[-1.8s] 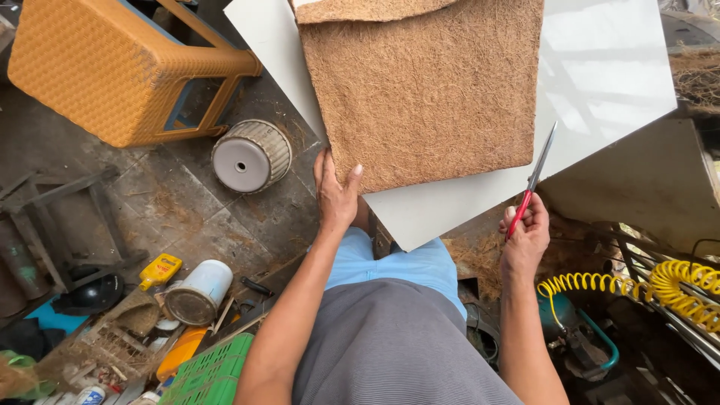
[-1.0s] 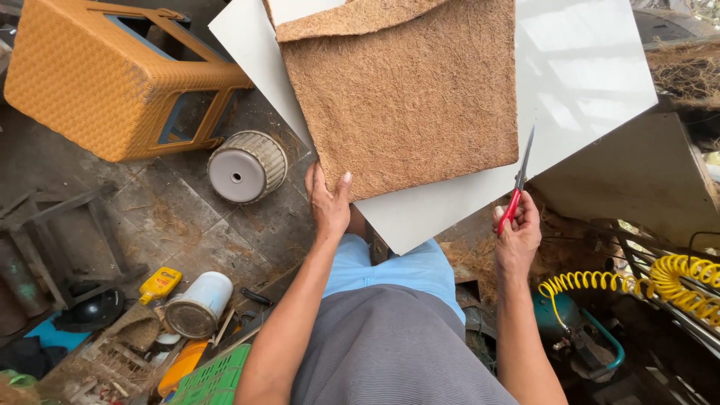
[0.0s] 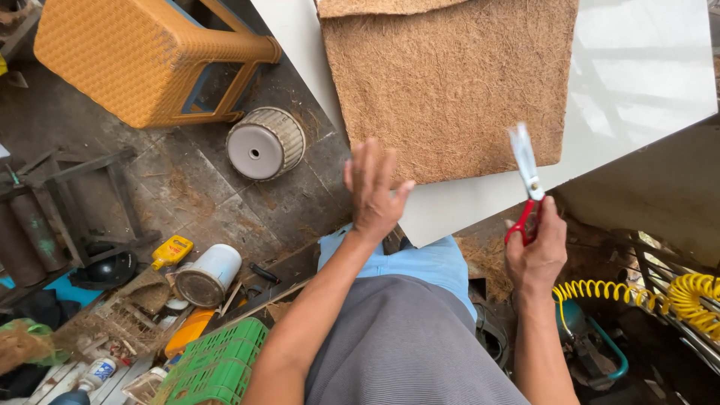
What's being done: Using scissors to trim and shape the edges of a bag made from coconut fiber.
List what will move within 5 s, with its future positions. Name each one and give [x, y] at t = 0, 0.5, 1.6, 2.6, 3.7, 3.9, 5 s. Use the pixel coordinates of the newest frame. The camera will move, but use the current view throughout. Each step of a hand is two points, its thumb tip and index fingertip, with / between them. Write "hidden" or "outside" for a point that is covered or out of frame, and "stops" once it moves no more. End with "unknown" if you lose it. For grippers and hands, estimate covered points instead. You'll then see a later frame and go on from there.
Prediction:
red-handled scissors: [533, 188] [532, 198] [559, 175] [556, 172] [566, 169] stops
left hand: [407, 180]/[393, 149] [419, 175]/[442, 158] [451, 171]/[487, 151] stops
right hand: [515, 218]/[550, 197] [509, 227]/[546, 205] [531, 206]/[575, 187] [526, 203]/[569, 183] [550, 205]/[586, 180] stops

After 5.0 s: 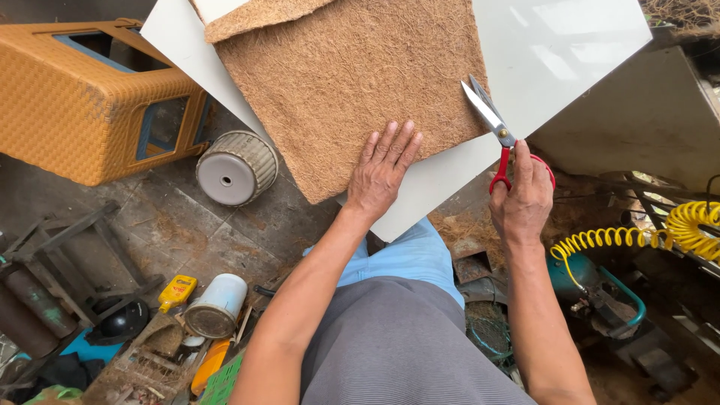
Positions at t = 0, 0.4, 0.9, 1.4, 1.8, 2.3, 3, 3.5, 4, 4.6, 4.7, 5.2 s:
red-handled scissors: [503, 135] [498, 135] [518, 151] [529, 136] [525, 144] [525, 140] [517, 138] [500, 138] [511, 148] [505, 138] [502, 137] [507, 129]
left hand: [392, 163]/[419, 137] [391, 164]/[420, 137] [449, 98]/[468, 80] [462, 79]/[456, 78] [462, 77]/[455, 76] [459, 72]/[451, 91] [443, 82]/[453, 82] [444, 80]/[460, 72] [453, 75]/[456, 87] [438, 80]/[454, 78] stops
right hand: [495, 172]/[521, 142] [476, 175]/[510, 142] [495, 192]/[533, 161] [514, 180]/[546, 148] [509, 184]/[544, 152] [509, 182]/[545, 149] [499, 180]/[535, 148] [504, 181]/[523, 148] [503, 187]/[530, 157] [510, 181]/[527, 145] [513, 182]/[526, 143] [530, 171]/[527, 133]

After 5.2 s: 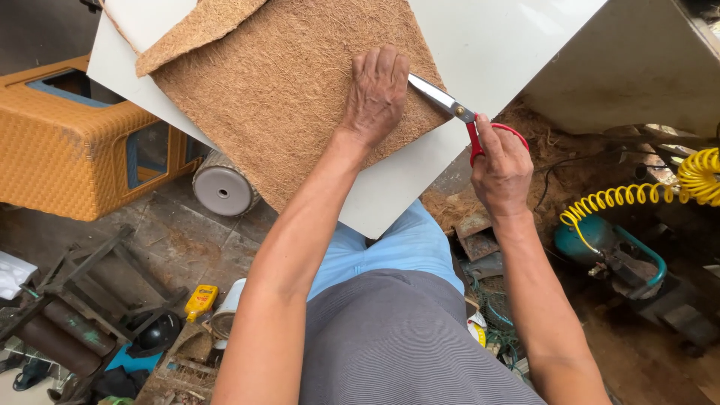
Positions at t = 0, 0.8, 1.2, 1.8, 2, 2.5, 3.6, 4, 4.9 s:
brown coconut fiber bag: [298, 83] [303, 92] [303, 92] [306, 87] [310, 88] [360, 101] [400, 58] [406, 64] [361, 83]
red-handled scissors: [464, 114] [495, 140] [476, 143] [457, 149] [462, 148] [458, 185] [482, 166] [506, 163] [478, 148]
left hand: [385, 73]/[403, 69] [203, 212]/[191, 217] [245, 210]/[246, 218] [265, 171]/[241, 162] [270, 171]/[244, 160] [352, 196]/[327, 185] [432, 178]/[407, 174] [312, 101]/[265, 89] [316, 148]/[307, 151]
right hand: [496, 153]/[482, 117] [480, 169]/[502, 146] [469, 169]/[477, 153] [448, 178]/[462, 162] [447, 179]/[467, 163] [439, 223]/[471, 198] [451, 202]/[491, 180] [470, 187]/[513, 168] [462, 184]/[486, 158]

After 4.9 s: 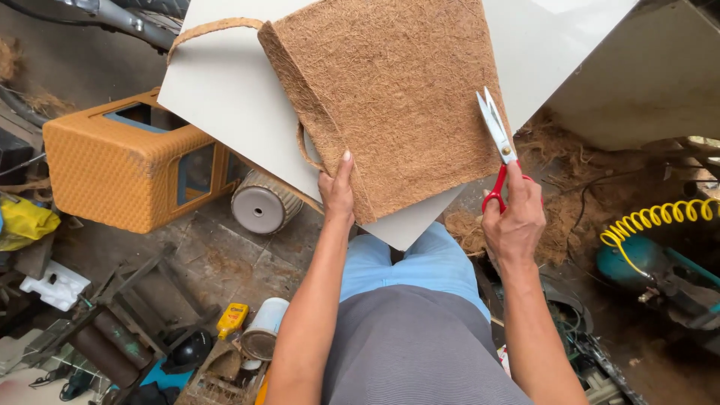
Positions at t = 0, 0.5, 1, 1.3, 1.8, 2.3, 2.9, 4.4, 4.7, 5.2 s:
red-handled scissors: [506, 153] [502, 155] [500, 153] [498, 151] [508, 155] [527, 161] [537, 159] [532, 149] [551, 165] [543, 163]
left hand: [350, 159]/[340, 163] [349, 163]/[338, 167] [352, 163]/[341, 169] [351, 164]/[341, 171] [352, 158]/[316, 164] [466, 103]/[458, 93] [462, 93]/[451, 107] [401, 68]/[406, 80] [264, 135]/[261, 137] [219, 167]/[210, 165]
right hand: [492, 190]/[515, 162] [489, 192]/[502, 165] [482, 190]/[499, 163] [478, 189]/[497, 160] [492, 193]/[508, 165] [512, 202]/[532, 171] [521, 199]/[546, 168] [515, 185]/[542, 156] [534, 194]/[555, 175] [526, 192]/[550, 173]

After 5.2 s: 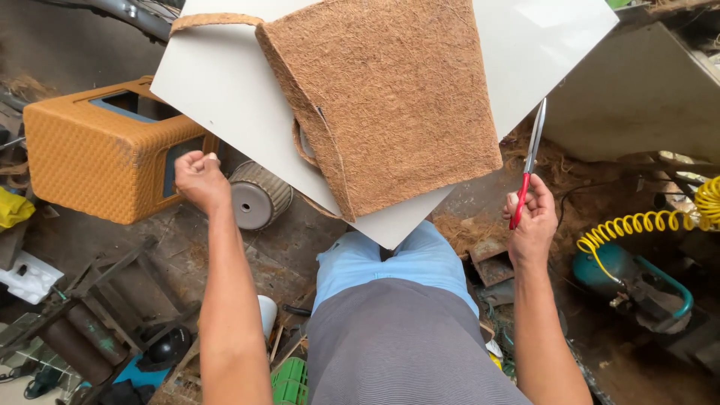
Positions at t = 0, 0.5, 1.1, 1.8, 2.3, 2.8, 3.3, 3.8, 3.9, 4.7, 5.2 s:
brown coconut fiber bag: [387, 99] [387, 99] [385, 96] [387, 94] [383, 106] [388, 119] stops
red-handled scissors: [528, 169] [521, 159] [484, 144] [499, 97] [472, 87] [451, 105] stops
left hand: [211, 158]/[202, 156] [268, 145]/[242, 129] [344, 126]/[288, 92] [423, 95]/[399, 33] [411, 46]/outside [401, 64]/[359, 4] [402, 62]/[361, 4] [401, 61]/[361, 3] [401, 62]/[361, 4] [401, 60]/[361, 6] [400, 58]/[362, 10]
right hand: [511, 196]/[534, 178] [499, 191]/[531, 168] [475, 178]/[495, 151] [490, 143]/[514, 104] [472, 138]/[487, 92] [453, 153]/[466, 109] [453, 155]/[463, 110] [438, 149]/[456, 111] [440, 144]/[457, 108] [452, 151]/[463, 110] [443, 146]/[460, 108]

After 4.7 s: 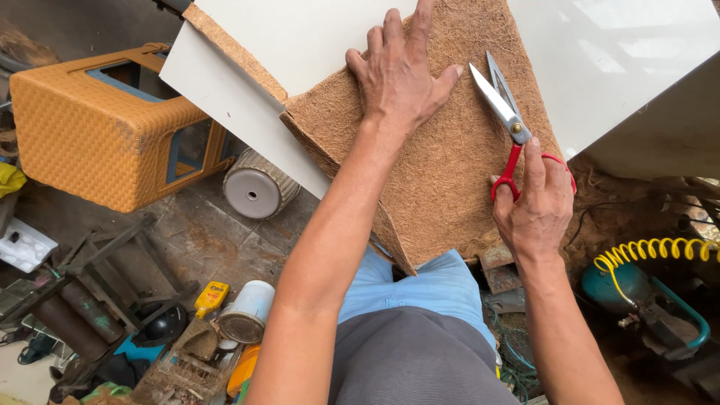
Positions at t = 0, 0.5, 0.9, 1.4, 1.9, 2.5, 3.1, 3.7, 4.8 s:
red-handled scissors: [518, 129] [515, 129] [511, 129] [512, 128] [517, 126] [541, 128] [545, 131] [522, 129] [590, 207]
left hand: [459, 67]/outside [460, 65]/[424, 2] [461, 64]/[424, 2] [460, 63]/[424, 7] [460, 64]/[422, 10] [464, 58]/[464, 35] [456, 51]/[472, 36] [431, 44]/[430, 45] [259, 133]/[208, 119]
right hand: [508, 181]/[537, 140] [499, 174]/[532, 137] [492, 176]/[525, 139] [502, 176]/[530, 139] [511, 176]/[537, 137] [520, 176]/[555, 139] [519, 179]/[560, 143] [513, 174]/[544, 138] [559, 241]/[593, 216]

